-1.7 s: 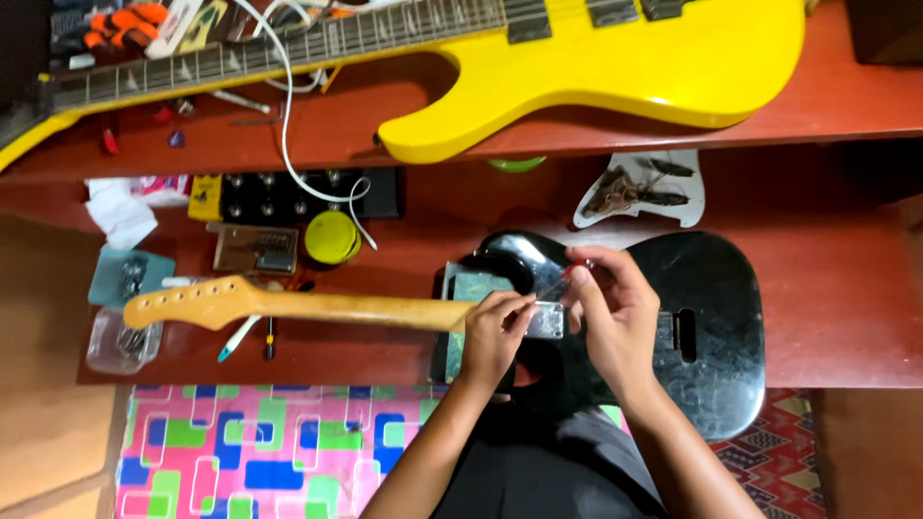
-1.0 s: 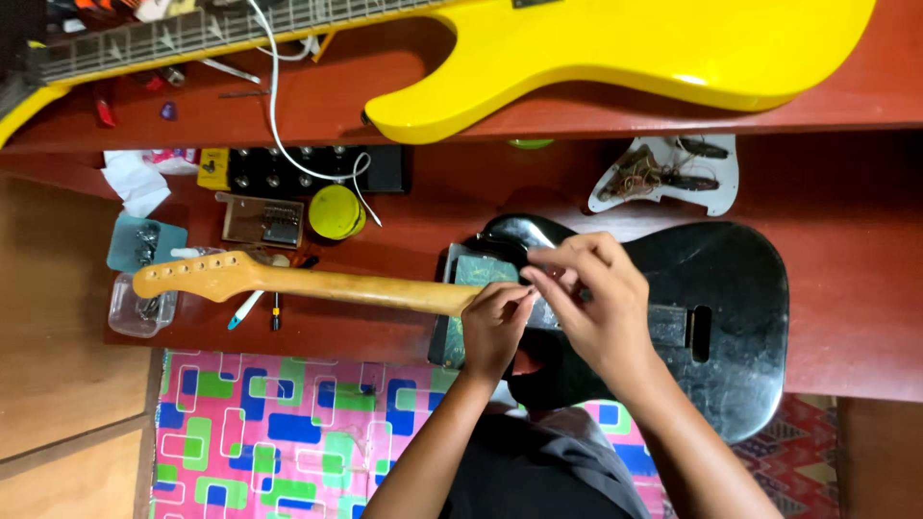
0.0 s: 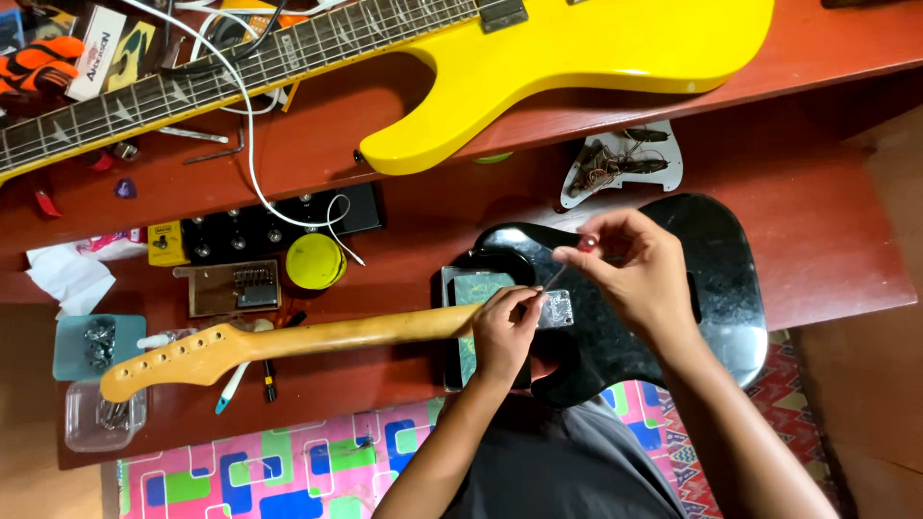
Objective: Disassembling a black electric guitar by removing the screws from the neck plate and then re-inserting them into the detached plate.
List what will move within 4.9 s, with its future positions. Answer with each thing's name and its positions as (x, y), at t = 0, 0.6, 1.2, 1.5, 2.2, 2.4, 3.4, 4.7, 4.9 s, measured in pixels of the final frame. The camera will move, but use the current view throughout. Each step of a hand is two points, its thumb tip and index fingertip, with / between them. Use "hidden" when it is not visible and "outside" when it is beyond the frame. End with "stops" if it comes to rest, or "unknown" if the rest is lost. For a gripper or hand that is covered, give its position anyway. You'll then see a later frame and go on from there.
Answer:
red-handled screwdriver: (571, 259) (618, 239) (248, 410) (80, 451) (139, 467) (237, 481) (579, 340) (578, 318) (578, 314)
long neck plate screw: (541, 291) (548, 291) (189, 448) (104, 434) hidden hidden hidden hidden hidden
left hand: (540, 295)/(539, 294) (554, 290)/(542, 295) (190, 444)/(186, 451) (106, 434)/(115, 434) (128, 461)/(115, 437) (181, 484)/(210, 455) (531, 333)/(531, 318) (592, 331)/(609, 313) (586, 328)/(609, 301)
right hand: (561, 254)/(580, 229) (643, 217)/(640, 201) (265, 404)/(275, 388) (72, 463)/(101, 443) (143, 472)/(158, 471) (255, 475)/(260, 481) (572, 338)/(569, 335) (552, 333)/(559, 345) (555, 326)/(566, 341)

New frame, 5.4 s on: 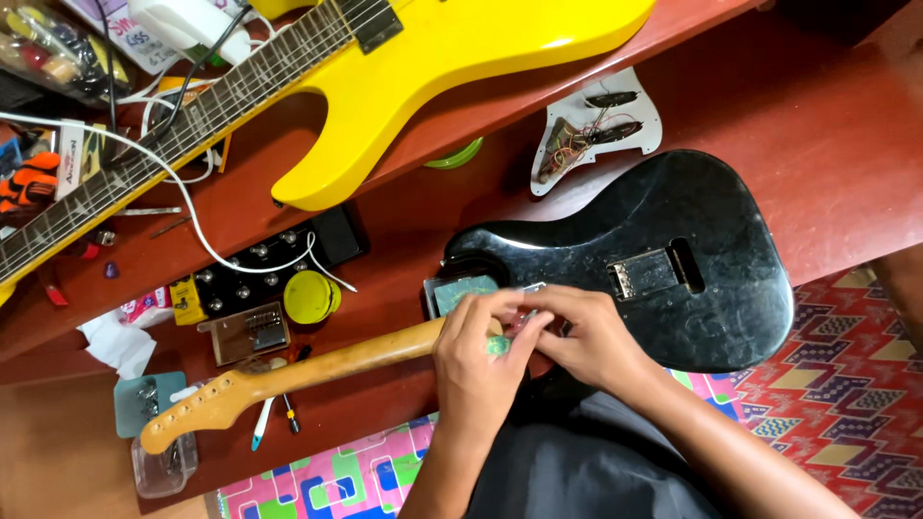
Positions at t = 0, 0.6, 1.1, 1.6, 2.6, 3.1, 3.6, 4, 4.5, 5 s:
red-handled screwdriver: (521, 314) (516, 310) (511, 314) (527, 307) (506, 309) (512, 313) (512, 314) (505, 324) (515, 316) (506, 309)
left hand: (543, 314)/(522, 298) (535, 311)/(508, 306) (531, 307)/(500, 316) (543, 308)/(509, 320) (525, 310)/(496, 322) (530, 315)/(500, 321) (505, 321)/(513, 307) (526, 323)/(513, 314) (530, 323)/(521, 295) (531, 313)/(502, 298)
right hand: (528, 324)/(510, 305) (516, 318)/(504, 306) (508, 323)/(502, 301) (517, 324)/(522, 302) (509, 331)/(507, 302) (513, 332)/(509, 307) (514, 328)/(513, 295) (506, 338)/(503, 319) (518, 324)/(516, 298) (505, 320)/(498, 295)

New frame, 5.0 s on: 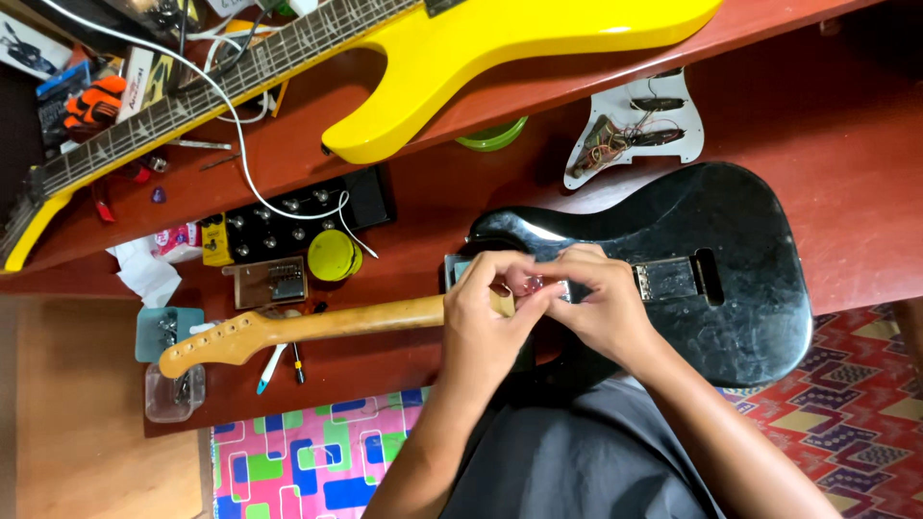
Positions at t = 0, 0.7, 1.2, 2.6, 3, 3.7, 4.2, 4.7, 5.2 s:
red-handled screwdriver: (532, 284) (538, 289) (537, 292) (530, 290) (522, 297) (525, 297) (521, 300) hidden hidden
left hand: (558, 288)/(532, 269) (550, 293)/(555, 274) (532, 296)/(534, 281) (531, 302)/(532, 298) (539, 298)/(532, 298) (541, 301)/(529, 304) stops
right hand: (528, 297)/(525, 271) (531, 305)/(531, 261) (540, 306)/(546, 290) (527, 307)/(552, 277) (551, 296)/(570, 290) (569, 292)/(544, 279) (571, 284)/(551, 284) (577, 288)/(538, 285) (563, 298)/(534, 304)

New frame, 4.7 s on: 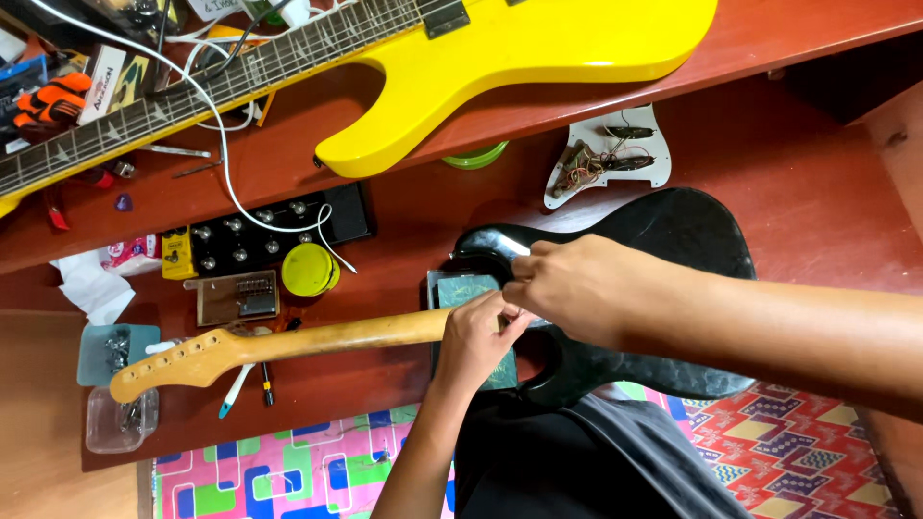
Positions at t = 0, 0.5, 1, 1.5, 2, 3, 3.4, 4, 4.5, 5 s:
red-handled screwdriver: hidden hidden hidden hidden (526, 302) (533, 285) (544, 284) (534, 295) (538, 292) (536, 299)
right hand: (567, 301)/(529, 298) (556, 311)/(529, 317) (535, 305)/(528, 306) (538, 283)/(529, 286) (535, 291)/(549, 293) (523, 297)/(515, 260) (525, 285)/(529, 262) (514, 300)/(519, 278) (519, 299)/(524, 258) (522, 305)/(516, 295)

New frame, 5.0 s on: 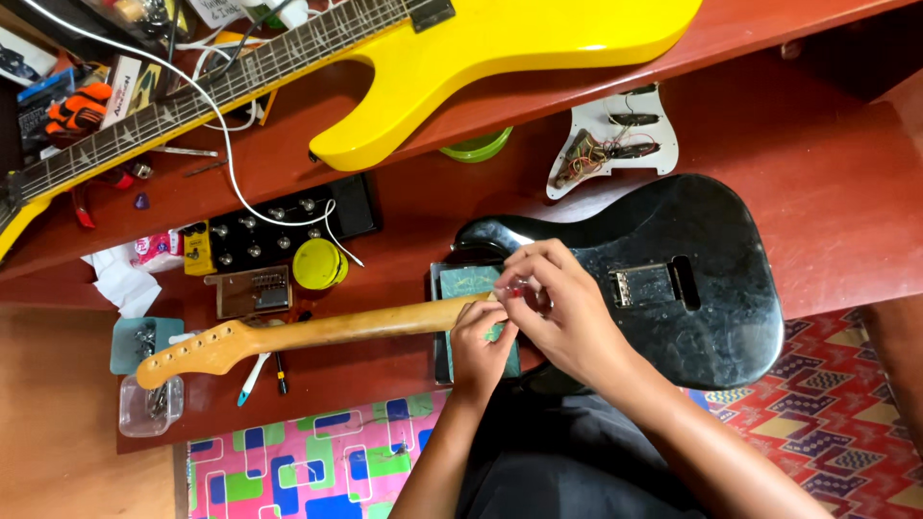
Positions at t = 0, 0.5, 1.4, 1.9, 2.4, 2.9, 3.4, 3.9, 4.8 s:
red-handled screwdriver: (518, 290) (519, 285) (521, 280) (525, 273) (519, 280) (522, 278) (525, 281) (514, 279) (528, 315)
long neck plate screw: hidden hidden (514, 314) (513, 315) (515, 313) (515, 316) (513, 313) (514, 314) (490, 324)
left hand: (515, 315)/(514, 317) (519, 313)/(509, 318) (524, 313)/(514, 318) (524, 312)/(518, 308) (521, 313)/(515, 315) (530, 309)/(515, 315) (521, 312)/(517, 311) (524, 312)/(513, 320) (499, 323)/(488, 339)
right hand: (504, 296)/(498, 286) (495, 283)/(498, 271) (529, 267)/(512, 250) (524, 264)/(517, 244) (509, 274)/(506, 260) (504, 267)/(514, 253) (510, 274)/(520, 263) (510, 286)/(514, 241) (528, 313)/(526, 318)

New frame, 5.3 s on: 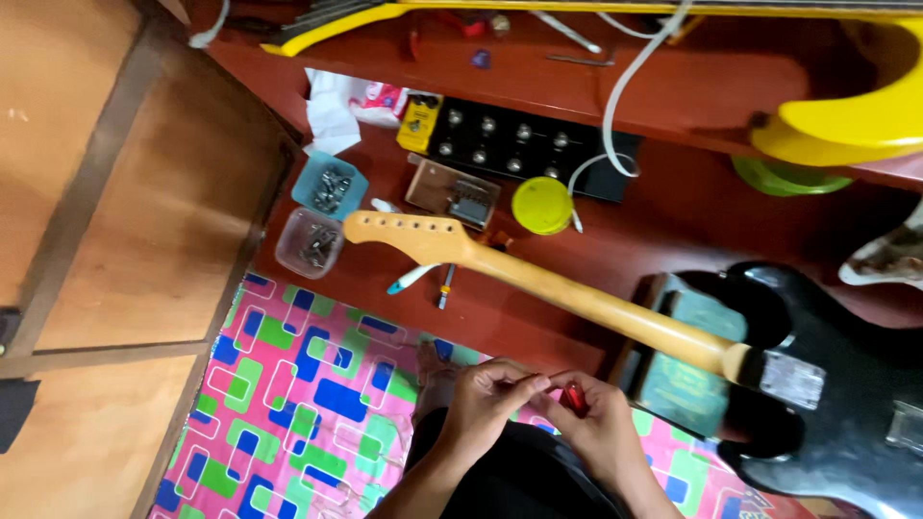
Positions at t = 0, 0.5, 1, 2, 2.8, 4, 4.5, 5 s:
red-handled screwdriver: (571, 395) (333, 276) (368, 320) (922, 429) outside outside outside outside
long neck plate screw: (480, 299) (300, 246) hidden hidden hidden hidden hidden hidden
left hand: (544, 379)/(540, 389) (295, 247)/(302, 240) (270, 238)/(296, 238) (797, 405)/(811, 356) (807, 411)/(822, 365) outside outside outside
right hand: (534, 397)/(539, 397) (317, 275)/(321, 277) (372, 301)/(366, 302) outside/(916, 424) outside/(920, 413) outside (905, 384)/outside (917, 384)/outside

